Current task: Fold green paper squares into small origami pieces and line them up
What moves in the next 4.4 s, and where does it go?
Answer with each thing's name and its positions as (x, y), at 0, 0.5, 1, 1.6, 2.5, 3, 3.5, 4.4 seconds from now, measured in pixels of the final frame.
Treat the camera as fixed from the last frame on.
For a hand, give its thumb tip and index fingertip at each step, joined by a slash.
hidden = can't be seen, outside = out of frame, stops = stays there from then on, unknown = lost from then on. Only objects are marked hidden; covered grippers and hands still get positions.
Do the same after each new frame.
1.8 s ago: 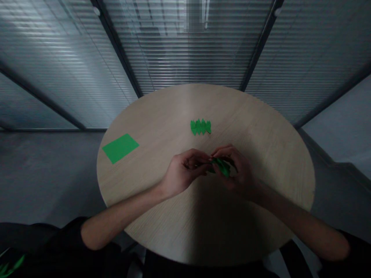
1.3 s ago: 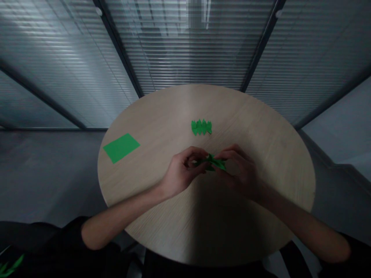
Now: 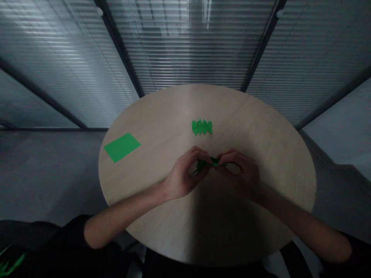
partly folded green origami paper: (208, 164) (206, 165) (203, 164) stops
left hand: (209, 167)/(211, 166) (210, 169)/(208, 167) (210, 169)/(205, 166) (212, 169)/(206, 164) (208, 165)/(203, 162) (208, 163)/(203, 162) (209, 165)/(204, 163) (209, 170)/(209, 160)
right hand: (215, 166)/(219, 168) (216, 165)/(218, 169) (216, 165)/(217, 166) (216, 166)/(218, 167) (214, 165)/(214, 163) (214, 163)/(215, 166) (213, 166)/(212, 167) (212, 165)/(211, 166)

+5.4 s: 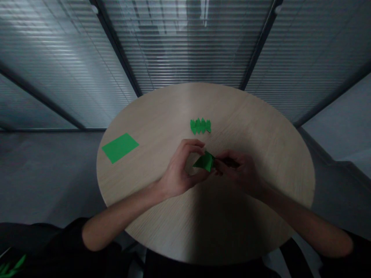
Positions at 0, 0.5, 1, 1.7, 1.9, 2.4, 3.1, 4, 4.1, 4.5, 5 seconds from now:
partly folded green origami paper: (206, 161) (207, 160) (208, 161) (208, 163) (209, 164) (211, 164) (212, 164) stops
left hand: (207, 169)/(205, 156) (206, 166)/(207, 163) (207, 168)/(209, 163) (208, 163)/(202, 154) (204, 164)/(201, 159) (208, 164)/(208, 162) (209, 160)/(207, 160) (209, 158)/(209, 161) (209, 157)/(209, 161) (208, 157)/(208, 162) (208, 161)/(205, 167)

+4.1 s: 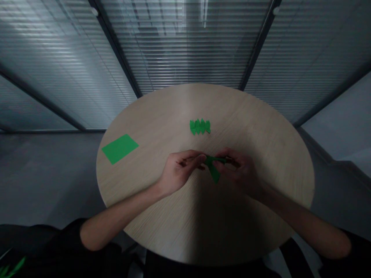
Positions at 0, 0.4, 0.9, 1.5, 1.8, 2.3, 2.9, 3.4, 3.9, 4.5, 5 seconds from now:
left hand: (208, 157)/(209, 161) (207, 157)/(208, 162) (208, 161)/(205, 167) (209, 164)/(205, 167) (208, 161)/(206, 167) (206, 162)/(204, 168) (206, 160)/(203, 168) (207, 158)/(202, 166) (204, 164)/(205, 147) (202, 166)/(209, 160) (200, 162)/(207, 158)
right hand: (213, 163)/(214, 162) (211, 163)/(212, 165) (212, 161)/(212, 168) (210, 165)/(210, 169) (211, 165)/(211, 168) (209, 166)/(209, 170) (211, 163)/(211, 170) (211, 159)/(212, 166) (215, 155)/(213, 143) (213, 157)/(208, 152) (212, 165)/(209, 159)

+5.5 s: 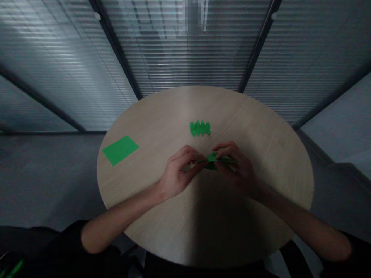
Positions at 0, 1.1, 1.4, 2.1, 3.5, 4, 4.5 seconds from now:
left hand: (204, 163)/(207, 162) (204, 164)/(203, 165) (204, 165)/(203, 165) (207, 167)/(204, 169) (209, 167)/(210, 164) stops

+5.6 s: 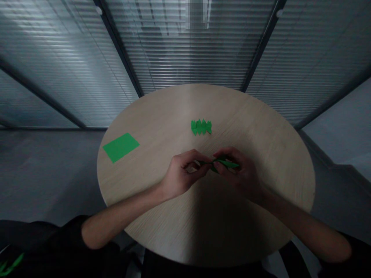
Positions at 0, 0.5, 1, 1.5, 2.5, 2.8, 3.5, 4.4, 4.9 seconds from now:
partly folded green origami paper: (219, 164) (220, 163) (219, 162) (220, 161) (220, 162) (218, 163) (214, 159) (210, 158) (207, 166)
left hand: (209, 167)/(211, 163) (210, 166)/(210, 163) (209, 165)/(208, 162) (206, 165)/(209, 158) (210, 164)/(207, 159) (208, 165)/(208, 160) (207, 161)/(204, 162) (210, 168)/(207, 154) (210, 173)/(211, 166)
right hand: (214, 164)/(215, 159) (215, 163)/(216, 159) (216, 162)/(218, 158) (219, 160)/(220, 157) (215, 162)/(217, 159) (214, 164)/(219, 156) (216, 164)/(223, 155) (218, 161)/(219, 162) (214, 166)/(218, 165)

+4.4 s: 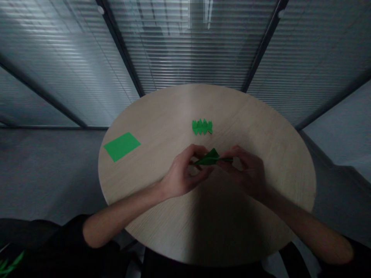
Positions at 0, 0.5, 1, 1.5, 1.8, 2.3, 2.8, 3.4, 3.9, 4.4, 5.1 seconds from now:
partly folded green origami paper: (210, 158) (208, 166) (205, 169) (204, 166) (204, 168) (200, 167) (196, 166) (193, 164) stops
left hand: (211, 168)/(208, 154) (211, 173)/(212, 166) (211, 175)/(211, 167) (211, 182)/(211, 165) (212, 175)/(210, 168) (210, 171)/(208, 165) (208, 167)/(204, 164) (208, 164)/(202, 163) (207, 163)/(200, 162) (206, 161)/(201, 162) (205, 161)/(198, 161)
right hand: (219, 161)/(220, 162) (215, 166)/(218, 165) (214, 168)/(217, 167) (216, 167)/(219, 166) (216, 167)/(218, 166) (214, 168)/(215, 167) (213, 167)/(214, 165) (214, 165)/(215, 164) (215, 163)/(212, 163) (214, 163)/(212, 167) (214, 163)/(213, 168)

